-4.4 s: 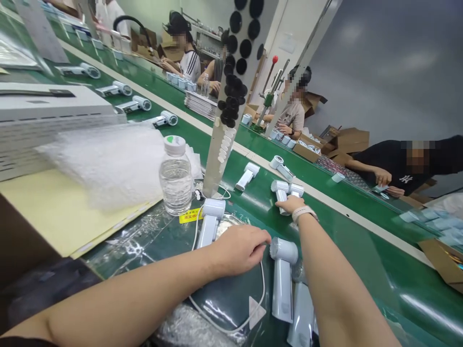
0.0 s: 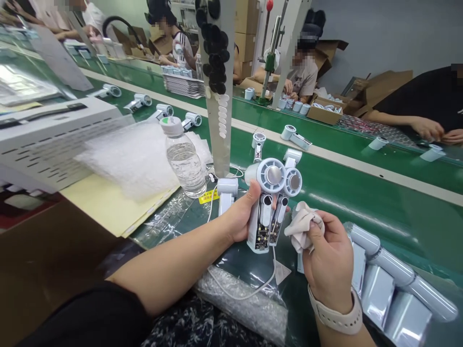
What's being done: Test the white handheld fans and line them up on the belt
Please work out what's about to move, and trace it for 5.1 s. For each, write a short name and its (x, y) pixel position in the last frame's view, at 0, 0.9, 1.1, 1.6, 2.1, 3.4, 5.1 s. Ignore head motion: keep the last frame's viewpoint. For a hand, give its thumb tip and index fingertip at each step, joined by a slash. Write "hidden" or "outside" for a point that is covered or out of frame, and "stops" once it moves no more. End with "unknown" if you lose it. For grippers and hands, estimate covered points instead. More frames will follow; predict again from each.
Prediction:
white handheld fan: (263, 200) (255, 190) (283, 216) (272, 189) (275, 190) (278, 196) (285, 222)
white handheld fan: (285, 199) (283, 172) (326, 213) (321, 218) (320, 214) (320, 215) (311, 199)
pale pink wiping cloth: (302, 226) (264, 244) stops
left hand: (250, 181)/(272, 210) (257, 198)/(273, 198) (283, 238)/(294, 197) (284, 208)/(282, 193) (289, 210)/(284, 195) (289, 209)/(284, 202) (295, 223)/(303, 230)
right hand: (312, 217)/(312, 216) (270, 234)/(278, 201) (292, 236)/(289, 217) (309, 228)/(301, 217) (313, 220)/(303, 217) (312, 222)/(305, 216) (310, 227)/(311, 239)

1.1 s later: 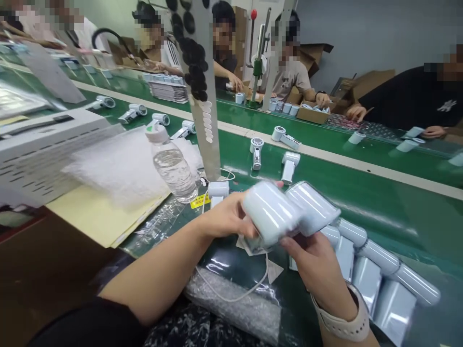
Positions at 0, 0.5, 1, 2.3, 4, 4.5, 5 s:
white handheld fan: (268, 216) (258, 190) (261, 191) (265, 196) (272, 222) stops
white handheld fan: (310, 210) (305, 215) (305, 212) (305, 213) (295, 198) (294, 196) (293, 194)
left hand: (265, 237)/(278, 197) (269, 207)/(268, 194) (273, 210)/(270, 195) (274, 209)/(271, 202) (278, 222)/(291, 228) unknown
right hand: (278, 235)/(277, 217) (294, 225)/(288, 216) (298, 218)/(290, 215) (298, 220)/(292, 214) (294, 224)/(297, 236) stops

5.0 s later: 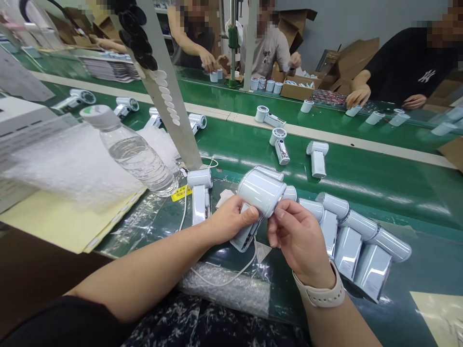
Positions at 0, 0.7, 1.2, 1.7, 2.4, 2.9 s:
white handheld fan: (253, 204) (251, 201) (243, 194) (231, 190) (237, 182) (247, 196)
white handheld fan: (272, 175) (270, 173) (259, 178) (250, 183) (273, 194) (292, 207)
left hand: (259, 210)/(267, 209) (255, 202)/(264, 206) (245, 193)/(260, 194) (227, 186)/(252, 182) (237, 173)/(253, 175) (253, 203)/(255, 193)
right hand: (272, 207)/(277, 217) (275, 209)/(276, 215) (287, 199)/(290, 219) (329, 183)/(335, 166) (274, 212)/(268, 192) (302, 198)/(280, 216)

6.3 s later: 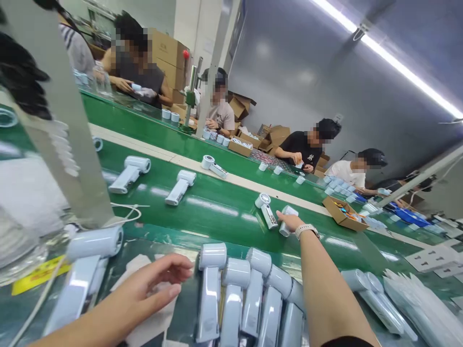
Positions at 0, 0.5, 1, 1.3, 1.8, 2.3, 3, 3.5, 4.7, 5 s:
white handheld fan: (265, 209) (191, 213) (174, 247) (159, 278) (115, 260) (113, 259) (117, 263) (116, 266) (181, 293) (167, 249)
white handheld fan: (288, 219) (224, 208) (201, 249) (179, 291) (157, 255) (151, 252) (146, 260) (143, 263) (213, 251) (225, 261)
white charging cable: (33, 313) outside outside outside outside outside hidden hidden outside outside
right hand: (277, 218)/(279, 215) (214, 245)/(230, 247) (191, 303)/(189, 279) (209, 282)/(203, 295) (156, 314)/(140, 299) (160, 329)/(151, 326) outside outside (187, 311)/(194, 276) (208, 292)/(215, 273)

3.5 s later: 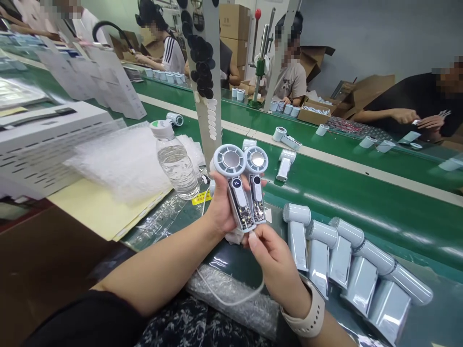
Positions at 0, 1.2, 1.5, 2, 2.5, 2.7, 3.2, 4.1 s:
white handheld fan: (235, 184) (277, 211) (259, 184) (267, 190) (265, 191) (264, 190) (264, 192) (261, 194)
white handheld fan: (255, 181) (302, 188) (312, 199) (308, 201) (308, 202) (306, 203) (302, 206) (301, 208)
white charging cable: (230, 305) (241, 284) stops
left hand: (213, 168)/(246, 191) (275, 223)/(276, 211) (269, 197)/(268, 186) (278, 213)/(274, 198) (276, 216)/(278, 195) (275, 212)/(273, 195) (276, 208)/(272, 202) (269, 193)/(261, 191)
right hand: (250, 234)/(251, 252) (284, 221)/(283, 205) (298, 217)/(300, 208) (295, 216)/(294, 210) (295, 217)/(294, 211) (294, 219)/(293, 212) (294, 217)/(288, 215) (313, 207)/(291, 215)

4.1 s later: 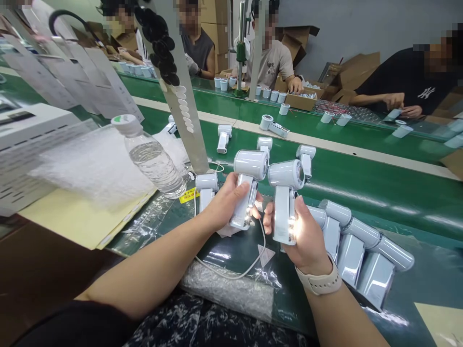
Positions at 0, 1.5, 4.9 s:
white handheld fan: (247, 185) (262, 193) hidden
white handheld fan: (285, 195) (298, 200) hidden
white handheld fan: (264, 147) (264, 147) (301, 161)
left hand: (252, 183)/(246, 183) (256, 191)/(262, 186) (260, 213)/(269, 203)
right hand: (296, 193)/(276, 203) (311, 194)/(297, 189) (296, 162)/(300, 158)

